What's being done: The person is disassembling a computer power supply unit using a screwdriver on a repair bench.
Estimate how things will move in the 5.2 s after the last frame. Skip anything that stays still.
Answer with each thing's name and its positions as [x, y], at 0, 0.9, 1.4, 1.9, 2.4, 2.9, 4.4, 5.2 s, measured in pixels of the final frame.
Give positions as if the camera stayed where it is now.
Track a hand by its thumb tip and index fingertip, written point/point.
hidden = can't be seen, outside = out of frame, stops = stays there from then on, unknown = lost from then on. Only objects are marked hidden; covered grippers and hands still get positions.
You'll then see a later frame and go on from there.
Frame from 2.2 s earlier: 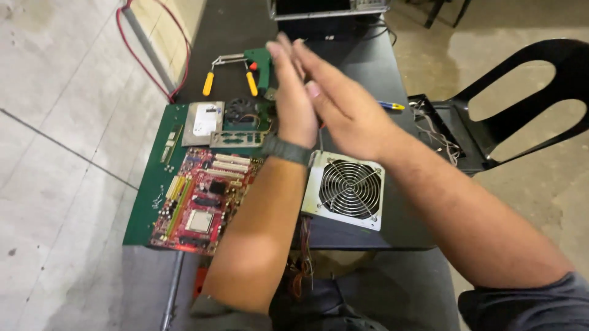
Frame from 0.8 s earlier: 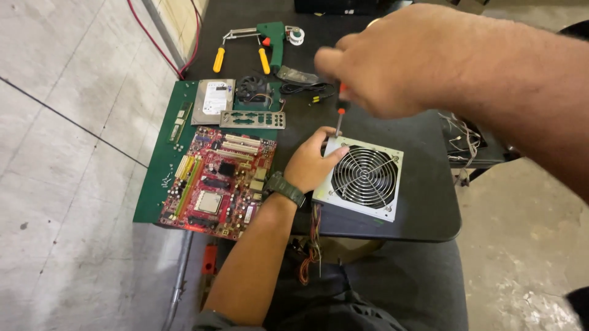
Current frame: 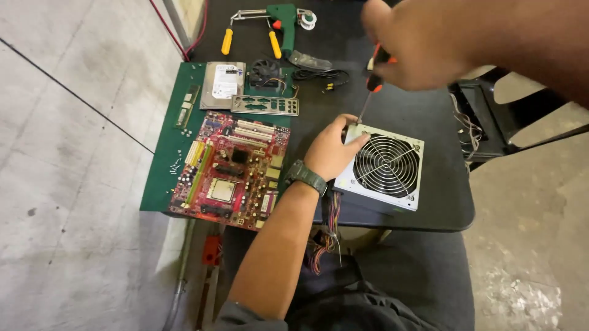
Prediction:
orange and black screwdriver: [375, 85] [378, 89] [380, 83] [380, 81] [378, 84] [382, 86] [464, 176] [470, 164]
left hand: [366, 135]/[357, 124] [366, 135]/[358, 124] [365, 136]/[357, 123] [364, 136]/[356, 124] [364, 136]/[355, 124] [365, 135]/[357, 126] [307, 100]/[309, 100] [337, 95]/[338, 95]
right hand: [377, 68]/[390, 31] [382, 71]/[395, 51] [374, 41]/[415, 42] [392, 62]/[406, 39] [382, 63]/[408, 41] [385, 69]/[418, 49] [518, 181]/[490, 175] [522, 172]/[495, 162]

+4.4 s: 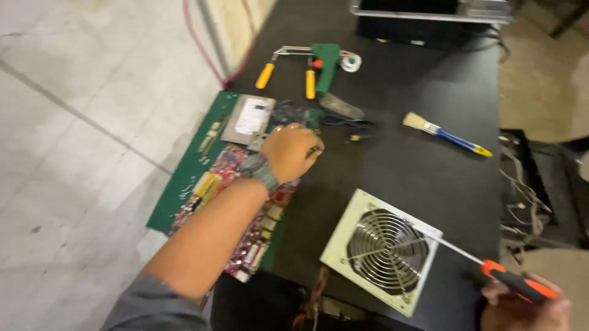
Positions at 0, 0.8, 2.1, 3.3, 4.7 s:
orange and black screwdriver: [492, 269] [491, 266] [474, 282] [434, 294] [421, 299]
small metal screw: hidden hidden hidden [340, 214] [330, 223]
left hand: [316, 151]/[320, 149] [346, 152]/[348, 152] [368, 219]/[371, 223] [334, 207]/[341, 219] [321, 214]/[335, 223]
right hand: [563, 300]/[528, 277] [560, 298]/[527, 273] [545, 319]/[508, 289] outside/[479, 315] outside/[473, 326]

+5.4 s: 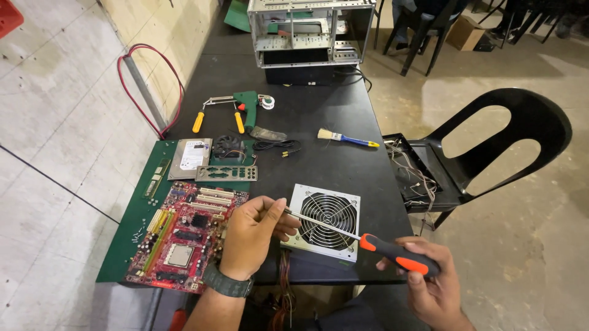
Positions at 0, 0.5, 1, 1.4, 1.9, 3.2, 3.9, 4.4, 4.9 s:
orange and black screwdriver: [368, 242] [369, 244] [354, 243] [337, 256] [356, 249] [375, 202] [404, 209] [408, 220] [421, 216]
small metal screw: [284, 210] [285, 211] [275, 206] [275, 210] hidden [283, 231] [274, 235] [279, 247] [277, 243]
left hand: [282, 202]/[288, 214] [284, 202]/[289, 217] [274, 196]/[279, 207] [267, 203]/[276, 205] [304, 203]/[318, 200] [279, 238]/[284, 226] [270, 246]/[277, 229] [270, 248]/[282, 236] [270, 250]/[282, 236]
right hand: [413, 272]/[410, 249] [414, 273]/[410, 250] [387, 266]/[379, 246] [376, 253]/[354, 288] [385, 256]/[369, 277] [410, 186]/[398, 186] [450, 199]/[430, 191] [453, 215]/[436, 200] [486, 237]/[499, 241]

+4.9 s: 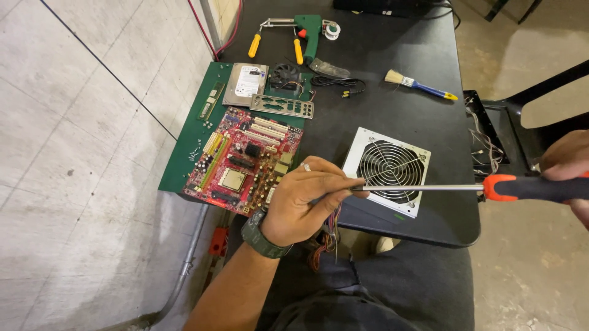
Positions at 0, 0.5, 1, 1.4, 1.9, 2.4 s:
orange and black screwdriver: [497, 188] [466, 176] [458, 186] [453, 173] [397, 151] [381, 150]
left hand: [345, 195]/[359, 182] [342, 190]/[352, 176] [359, 199]/[366, 185] [365, 194]/[358, 188] [362, 186]/[356, 185] [351, 185]/[348, 186]
right hand: [579, 224]/outside [531, 148]/[499, 174] [510, 157]/[487, 190] [502, 143]/[502, 166] [393, 125]/[431, 127] [374, 121]/[401, 120]

